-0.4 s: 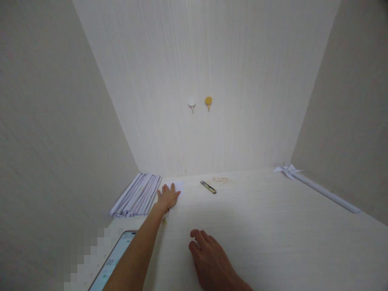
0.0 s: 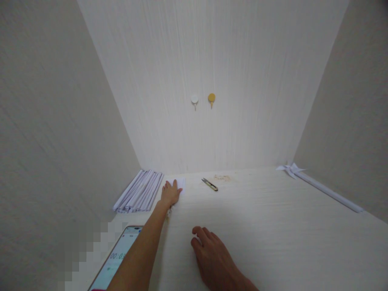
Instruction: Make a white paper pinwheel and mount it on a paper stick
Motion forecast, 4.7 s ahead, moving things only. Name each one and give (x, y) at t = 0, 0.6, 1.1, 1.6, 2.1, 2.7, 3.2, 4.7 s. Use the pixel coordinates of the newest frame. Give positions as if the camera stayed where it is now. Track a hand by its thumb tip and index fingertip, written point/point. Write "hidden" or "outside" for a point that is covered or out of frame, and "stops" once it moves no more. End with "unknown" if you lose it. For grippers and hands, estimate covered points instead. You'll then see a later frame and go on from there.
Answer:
white square paper sheet: (178, 184) (179, 183) (178, 179) (196, 207) (198, 231) (200, 232) (201, 225) (199, 243)
left hand: (180, 188)/(174, 181) (180, 188)/(173, 177) (178, 179)/(176, 175) (193, 210)/(194, 208) (192, 231)/(193, 225) (192, 234)/(193, 233) (194, 237)/(197, 244) (189, 232)/(200, 239)
right hand: (201, 251)/(191, 247) (202, 251)/(191, 248) (202, 251)/(192, 247) (215, 229)/(217, 205) (202, 258)/(197, 237) (217, 237)/(211, 220) (209, 246)/(208, 251) (206, 239)/(209, 247)

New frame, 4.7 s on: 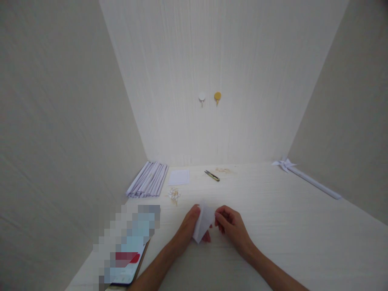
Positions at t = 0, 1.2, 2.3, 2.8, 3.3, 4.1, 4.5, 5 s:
white square paper sheet: (204, 221) (207, 228) (211, 234) (211, 226) (213, 221) (212, 217) (208, 218) (212, 211)
left hand: (201, 207)/(208, 214) (202, 214)/(204, 229) (203, 212)/(218, 217) (208, 215)/(217, 225) unknown
right hand: (214, 213)/(216, 219) (210, 225)/(208, 213) (214, 210)/(217, 218) (213, 232)/(211, 217) (212, 237)/(212, 224) (211, 214)/(214, 221) (210, 215)/(210, 216) (215, 211)/(217, 216)

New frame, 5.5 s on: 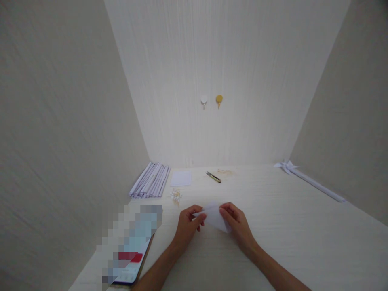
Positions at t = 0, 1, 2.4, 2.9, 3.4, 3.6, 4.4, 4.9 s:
white square paper sheet: (215, 217) (219, 227) (211, 216) (209, 219) (213, 226) (214, 224) (208, 218) (208, 217)
left hand: (207, 213)/(204, 216) (206, 221)/(202, 222) (203, 211)/(208, 207) (212, 225)/(210, 214) (220, 233)/(207, 211) (209, 219)/(204, 208) (196, 205)/(201, 209) (197, 206)/(201, 204)
right hand: (220, 209)/(221, 211) (215, 218)/(221, 217) (212, 222)/(217, 221) (211, 233)/(208, 229) (210, 217)/(213, 219) (216, 211)/(218, 215) (213, 224)/(212, 218) (213, 223)/(211, 216)

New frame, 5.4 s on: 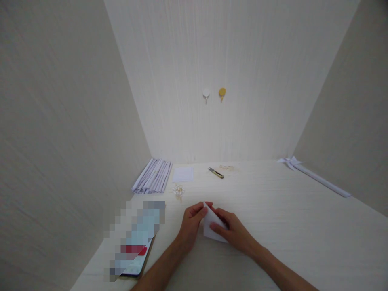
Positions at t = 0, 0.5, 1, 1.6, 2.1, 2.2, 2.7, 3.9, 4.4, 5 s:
white square paper sheet: (212, 223) (211, 221) (211, 221) (212, 221) (212, 221) (212, 222) (210, 216) (222, 222) (223, 222) (226, 226)
left hand: (208, 208)/(211, 205) (207, 205)/(211, 206) (205, 204)/(210, 204) (205, 206)/(210, 204) (205, 205)/(209, 204) (205, 205)/(209, 204) (196, 199)/(199, 198) (221, 217)/(222, 229) (221, 219)/(222, 235) (224, 225)/(222, 236)
right hand: (212, 225)/(209, 221) (212, 225)/(208, 224) (213, 225)/(208, 223) (213, 226)/(208, 224) (213, 226)/(209, 224) (213, 226)/(209, 224) (213, 219)/(213, 206) (221, 205)/(224, 216) (224, 205)/(221, 202) (225, 204)/(225, 208)

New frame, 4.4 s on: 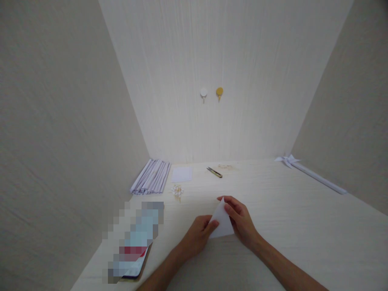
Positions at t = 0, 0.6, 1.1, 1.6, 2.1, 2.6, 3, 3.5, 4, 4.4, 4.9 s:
white square paper sheet: (222, 221) (224, 225) (226, 225) (227, 226) (228, 227) (226, 227) (227, 226) (228, 219) stops
left hand: (219, 219)/(221, 234) (223, 224)/(221, 235) (224, 225)/(221, 237) (225, 227)/(222, 239) (226, 227)/(221, 239) (225, 227)/(220, 236) (226, 229)/(218, 235) (216, 214)/(212, 226) (212, 211)/(217, 233) (215, 216)/(222, 237) (215, 223)/(210, 240)
right hand: (223, 205)/(219, 201) (224, 203)/(224, 207) (224, 204)/(226, 209) (226, 203)/(229, 210) (227, 202)/(230, 211) (222, 203)/(224, 212) (225, 202)/(224, 213) (232, 197)/(231, 207) stops

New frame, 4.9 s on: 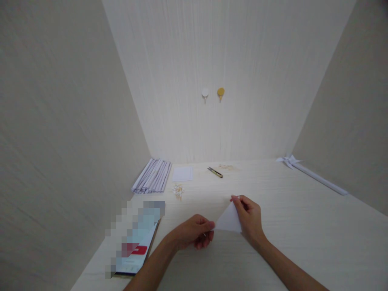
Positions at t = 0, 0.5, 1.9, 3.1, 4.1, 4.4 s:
white square paper sheet: (230, 220) (230, 220) (229, 221) (224, 232) (216, 223) (217, 223)
left hand: (216, 222)/(211, 239) (216, 225)/(209, 239) (216, 229)/(207, 241) (221, 215)/(220, 236) (214, 208)/(217, 223) (212, 208)/(217, 225)
right hand: (232, 197)/(232, 206) (233, 197)/(231, 206) (230, 196)/(234, 209) (224, 205)/(226, 219) (215, 211)/(218, 219) (216, 210)/(218, 217)

